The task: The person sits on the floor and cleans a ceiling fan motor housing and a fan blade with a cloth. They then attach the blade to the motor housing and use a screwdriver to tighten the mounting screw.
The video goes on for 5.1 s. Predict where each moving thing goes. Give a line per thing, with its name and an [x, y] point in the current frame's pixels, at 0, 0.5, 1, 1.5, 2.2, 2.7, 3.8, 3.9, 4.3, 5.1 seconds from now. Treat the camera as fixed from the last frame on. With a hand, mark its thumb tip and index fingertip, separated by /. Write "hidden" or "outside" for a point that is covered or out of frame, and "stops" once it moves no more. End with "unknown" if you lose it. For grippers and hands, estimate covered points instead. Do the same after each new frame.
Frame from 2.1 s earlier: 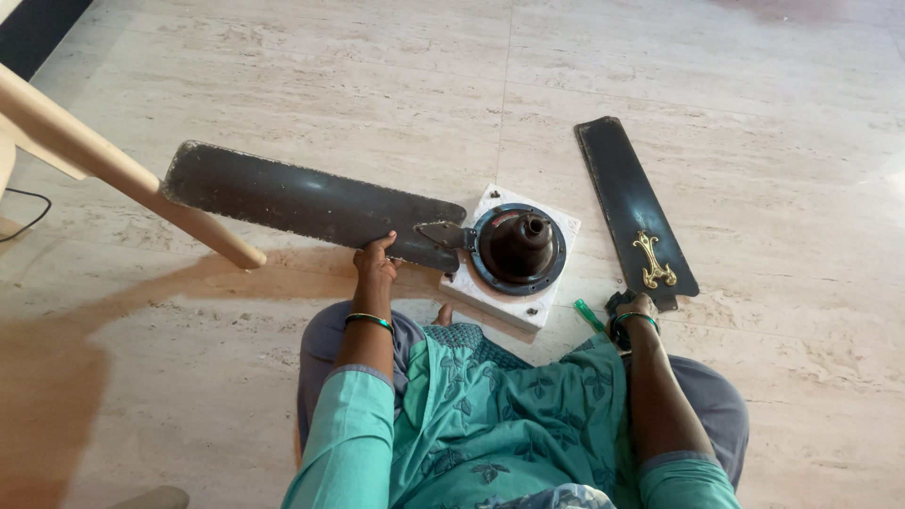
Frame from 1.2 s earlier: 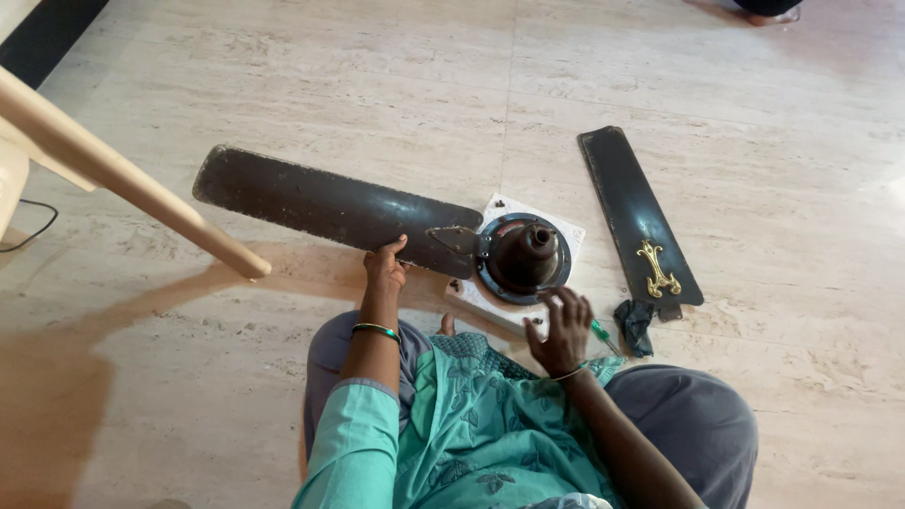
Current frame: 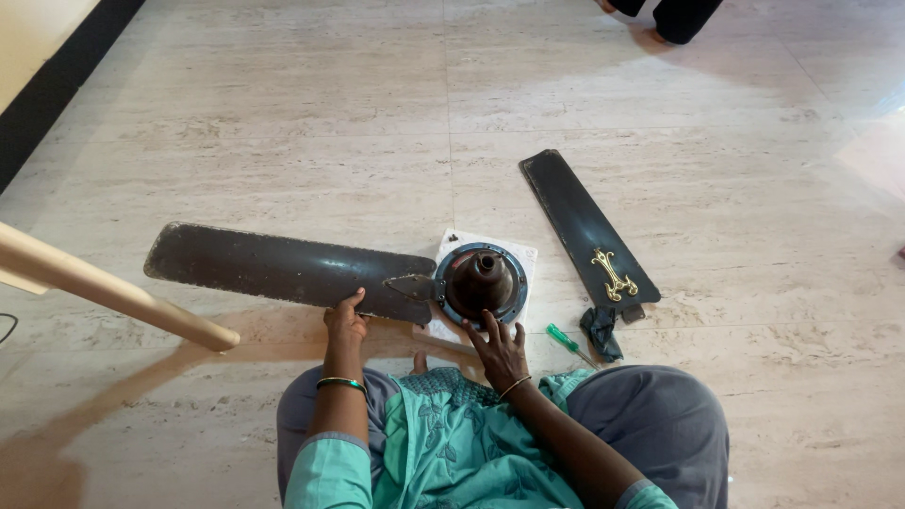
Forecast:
dark fan blade with worn edges: [291, 270] [296, 268] [296, 272] [291, 271] [288, 263] [283, 263] [312, 262] [310, 262] [313, 267] [301, 272]

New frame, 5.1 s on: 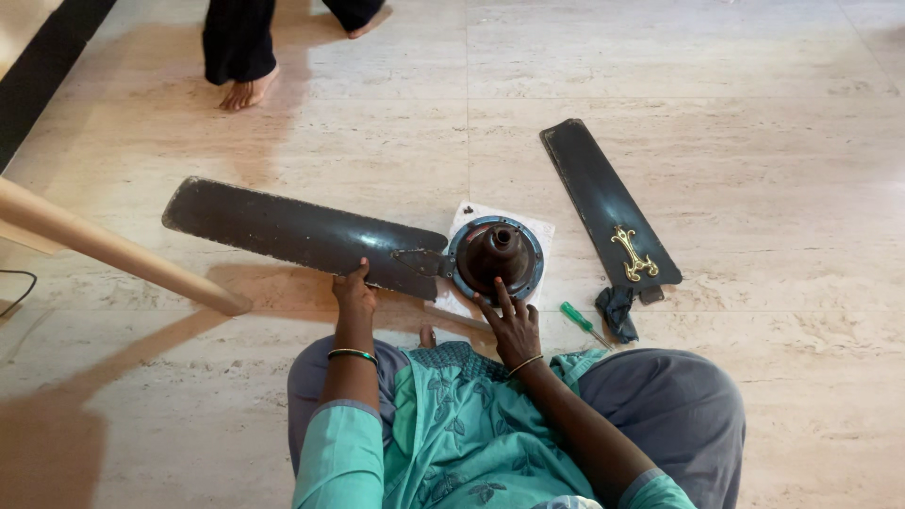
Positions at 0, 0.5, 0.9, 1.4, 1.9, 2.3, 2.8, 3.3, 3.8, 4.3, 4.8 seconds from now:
dark fan blade with worn edges: [307, 236] [296, 237] [294, 240] [296, 240] [294, 240] [293, 241] [303, 240] [304, 244] [310, 247] [313, 252] [318, 263]
left hand: [367, 260]/[344, 253] [371, 258]/[351, 254] [373, 258]/[353, 255] [374, 258]/[350, 251] [373, 257]/[352, 250] [370, 259]/[349, 251] [377, 259]/[358, 250] [377, 262]/[360, 257] [377, 263]/[364, 256] [339, 254]/[319, 269] [334, 260]/[317, 275]

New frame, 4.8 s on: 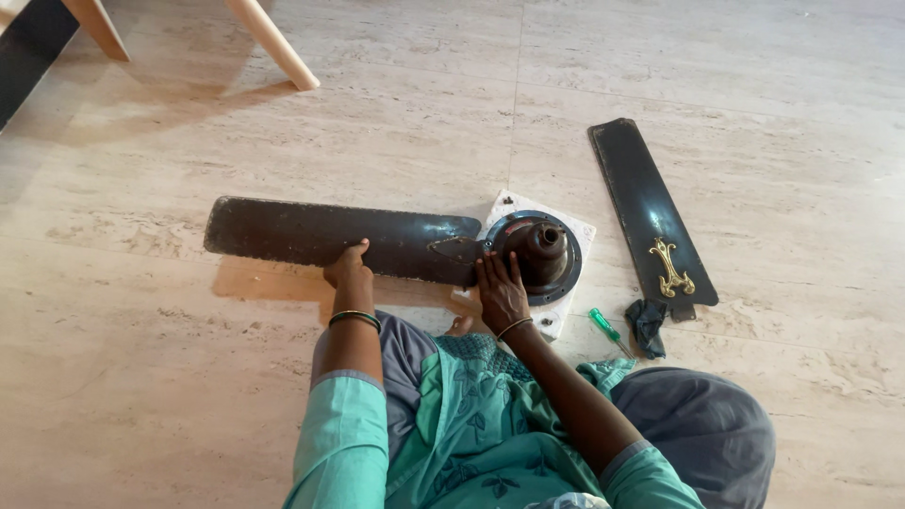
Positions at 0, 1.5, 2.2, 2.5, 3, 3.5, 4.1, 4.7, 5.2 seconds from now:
dark fan blade with worn edges: [344, 239] [336, 218] [326, 215] [328, 221] [332, 219] [338, 222] [338, 229] stops
small mounting screw: hidden hidden [467, 281] [478, 320] hidden hidden [511, 297] hidden hidden
left hand: [361, 238]/[341, 250] [360, 227]/[338, 227] [359, 229]/[344, 229] [362, 230]/[348, 228] [367, 231]/[354, 232] [372, 236]/[355, 234] [373, 238]/[354, 236] stops
right hand: [490, 290]/[481, 256] [453, 317]/[456, 279] [461, 301]/[457, 297] [477, 323]/[477, 316] [504, 340]/[502, 333] [513, 340]/[507, 333] [515, 298]/[514, 288] [492, 237]/[493, 236] [493, 234]/[496, 233]

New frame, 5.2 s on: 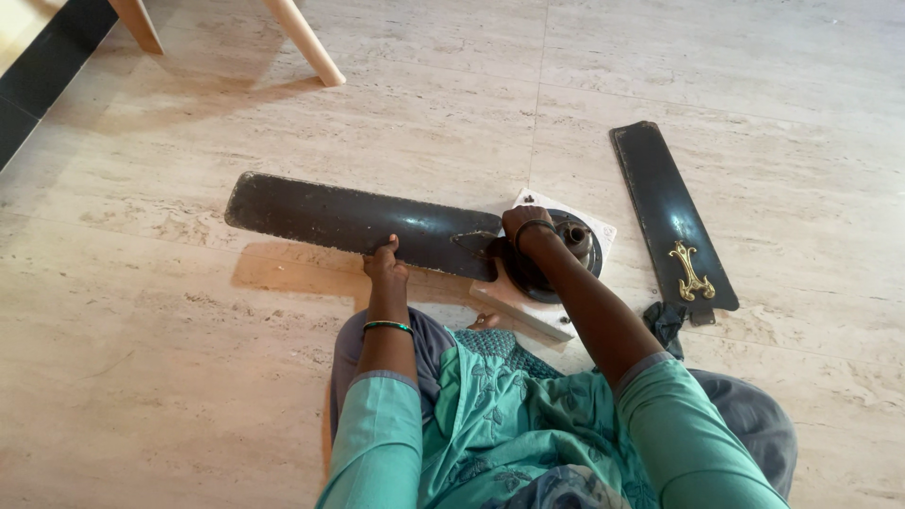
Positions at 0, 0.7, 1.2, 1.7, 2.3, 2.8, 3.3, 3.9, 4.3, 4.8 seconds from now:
green-handled screwdriver: [633, 334] [633, 334] [633, 334] [625, 326] [669, 282] [504, 231] [505, 230] [500, 233] [505, 206] [526, 202]
right hand: [515, 231]/[518, 230] [523, 297]/[516, 293] [541, 312]/[530, 304] [625, 325]/[630, 310] [658, 279]/[671, 276] [519, 227]/[514, 224] [517, 230]/[517, 225] [516, 232]/[517, 229] [501, 220]/[513, 214] [523, 206]/[529, 173]

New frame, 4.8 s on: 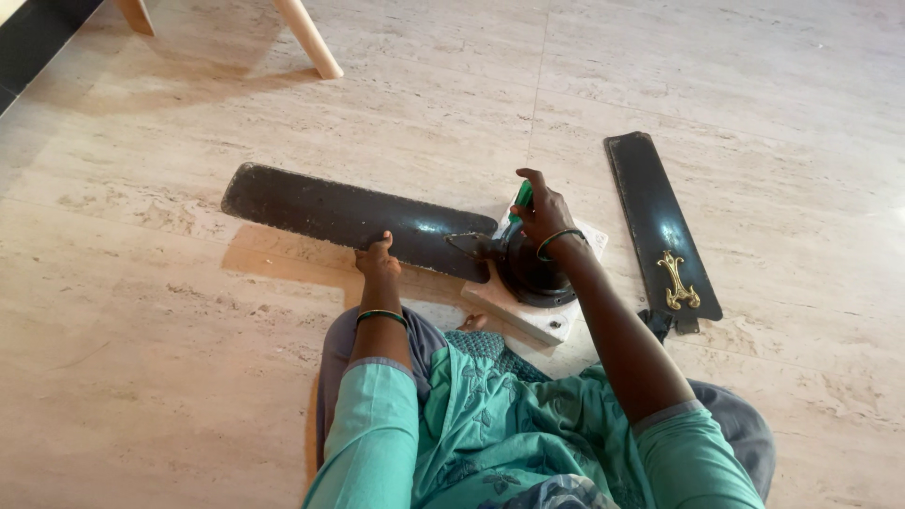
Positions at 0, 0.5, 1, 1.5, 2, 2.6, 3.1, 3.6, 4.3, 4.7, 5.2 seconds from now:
green-handled screwdriver: [518, 206] [520, 218] [516, 224] [517, 227] stops
right hand: [514, 210]/[521, 179] [517, 222]/[515, 196] [516, 222]/[513, 203] [520, 217]/[510, 196] [521, 213]/[516, 196] [512, 218]/[510, 207] stops

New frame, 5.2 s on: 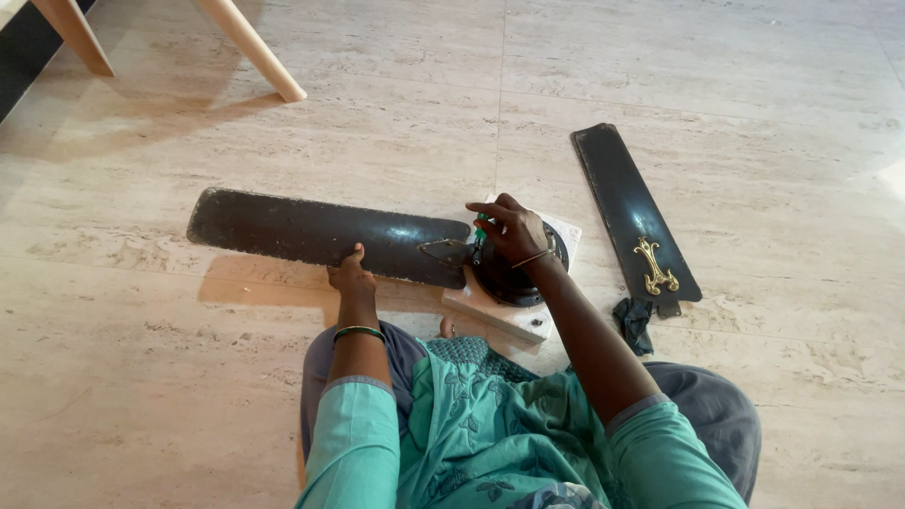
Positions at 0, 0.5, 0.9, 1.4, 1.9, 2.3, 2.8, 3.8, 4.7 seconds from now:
left hand: [360, 247]/[336, 252] [360, 246]/[338, 251] [348, 242]/[334, 253] [337, 247]/[324, 262] [334, 244]/[334, 251] [317, 260]/[328, 264] stops

